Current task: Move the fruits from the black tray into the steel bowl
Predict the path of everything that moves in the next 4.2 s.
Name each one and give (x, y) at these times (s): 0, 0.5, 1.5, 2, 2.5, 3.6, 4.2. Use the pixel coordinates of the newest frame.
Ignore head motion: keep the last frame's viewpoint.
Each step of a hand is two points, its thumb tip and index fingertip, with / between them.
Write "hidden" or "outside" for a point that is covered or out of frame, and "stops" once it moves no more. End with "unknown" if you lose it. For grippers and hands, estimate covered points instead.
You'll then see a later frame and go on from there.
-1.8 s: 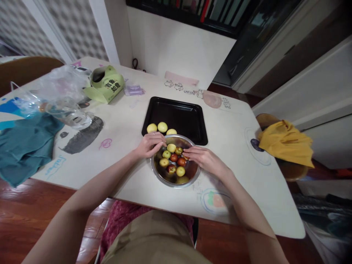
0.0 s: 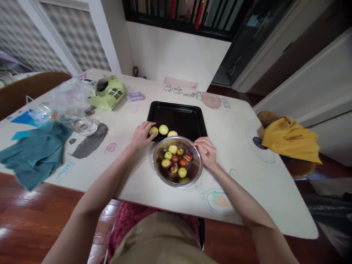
large yellow oval fruit: (153, 131) (154, 132) (174, 151) (178, 152) stops
large yellow oval fruit: (163, 129) (163, 129) (163, 129) (163, 129) (164, 130) (161, 128) (176, 157)
left hand: (157, 131)/(157, 125) (158, 134)/(157, 126) (176, 159)/(180, 147) (176, 159)/(181, 147) (163, 135)/(169, 129) (163, 133)/(164, 126) (176, 164)/(184, 155)

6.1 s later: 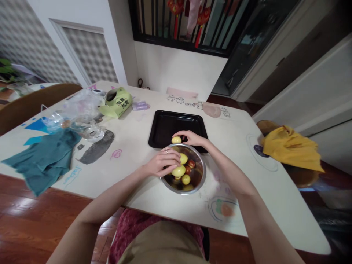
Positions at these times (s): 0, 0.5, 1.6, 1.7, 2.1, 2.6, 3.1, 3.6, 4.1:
large yellow oval fruit: (177, 140) (195, 158) (193, 168) stops
right hand: (178, 144)/(173, 138) (195, 164)/(192, 154) (190, 177)/(190, 163) (190, 177)/(190, 164) (188, 177)/(188, 164) (189, 177)/(189, 161) (190, 175)/(189, 162) stops

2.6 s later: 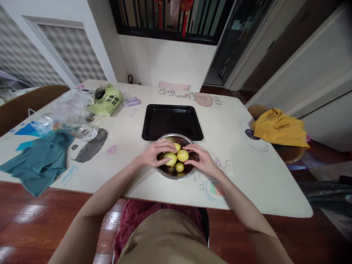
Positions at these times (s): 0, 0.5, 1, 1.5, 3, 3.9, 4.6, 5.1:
steel bowl: (176, 156) (176, 156) (176, 156) (176, 156) (175, 156) (181, 135) (182, 118) (184, 116)
large yellow oval fruit: (171, 158) (170, 160) (172, 156) (172, 158) (163, 126) stops
large yellow oval fruit: (183, 155) (182, 155) (184, 154) (184, 154) (174, 133) stops
left hand: (172, 160)/(178, 153) (173, 159)/(179, 152) (173, 153)/(178, 152) (172, 151)/(177, 152) (162, 145)/(169, 143) (156, 139)/(162, 129) (165, 145)/(168, 132) (166, 148)/(170, 137)
right hand: (183, 164)/(182, 150) (183, 161)/(182, 150) (184, 159)/(183, 149) (184, 160)/(183, 149) (194, 147)/(191, 143) (197, 137)/(194, 137) (194, 117)/(191, 117) (196, 115)/(198, 110)

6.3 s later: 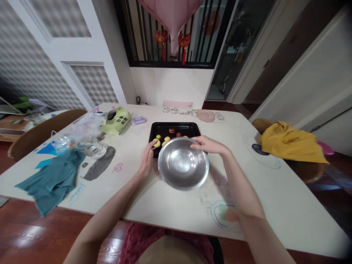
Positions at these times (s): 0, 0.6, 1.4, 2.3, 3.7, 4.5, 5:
steel bowl: (183, 164) (174, 179) stops
small red-brown mottled fruit: hidden (185, 144) (187, 144) (176, 171) stops
small yellow fruit: (185, 145) (185, 145) (185, 145) (185, 145) (188, 149) (167, 177) (166, 174)
left hand: (152, 150)/(158, 142) (159, 161)/(170, 159) (162, 165)/(170, 165) (161, 163)/(168, 167) (161, 164)/(168, 167) (155, 162)/(162, 168) (156, 162)/(163, 169)
right hand: (190, 146)/(190, 148) (187, 145)/(187, 147) (188, 148)/(183, 144) (178, 175)/(172, 174) (188, 153)/(183, 149) (169, 182)/(162, 181) (166, 176)/(162, 176)

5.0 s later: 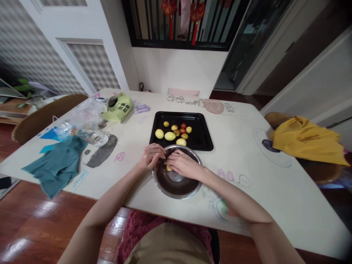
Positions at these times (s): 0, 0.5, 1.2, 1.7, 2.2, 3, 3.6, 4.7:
small red and yellow fruit: (184, 136) (184, 136) (184, 136) (185, 137) (186, 138) (183, 143) (175, 177) (169, 174)
right hand: (168, 167)/(165, 168) (170, 170)/(166, 165) (189, 137)/(183, 134) (190, 141)/(184, 136) (190, 142)/(183, 137) (182, 147)/(178, 141) (175, 181)/(168, 181) (173, 175)/(166, 175)

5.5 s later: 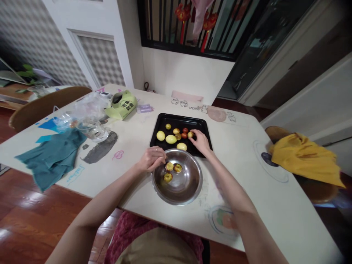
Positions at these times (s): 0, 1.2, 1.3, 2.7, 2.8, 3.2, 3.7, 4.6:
small green fruit: (168, 126) (168, 126) (168, 126) (179, 149) (179, 158) (179, 169) (175, 183) (172, 184)
small pale yellow fruit: (190, 135) (184, 176) (184, 176) (186, 176) (186, 176) hidden hidden (182, 176)
left hand: (162, 159)/(164, 165) (162, 157)/(166, 162) (162, 156)/(168, 159) (182, 156)/(183, 146) (182, 165)/(184, 154) (181, 180)/(184, 166) (167, 172)/(172, 175) (165, 174)/(168, 178)
right hand: (190, 138)/(189, 133) (184, 177)/(181, 172) (185, 178)/(182, 174) (197, 185)/(190, 181) (196, 180)/(189, 175) (181, 178)/(173, 172) (176, 187)/(170, 183) (177, 179)/(175, 177)

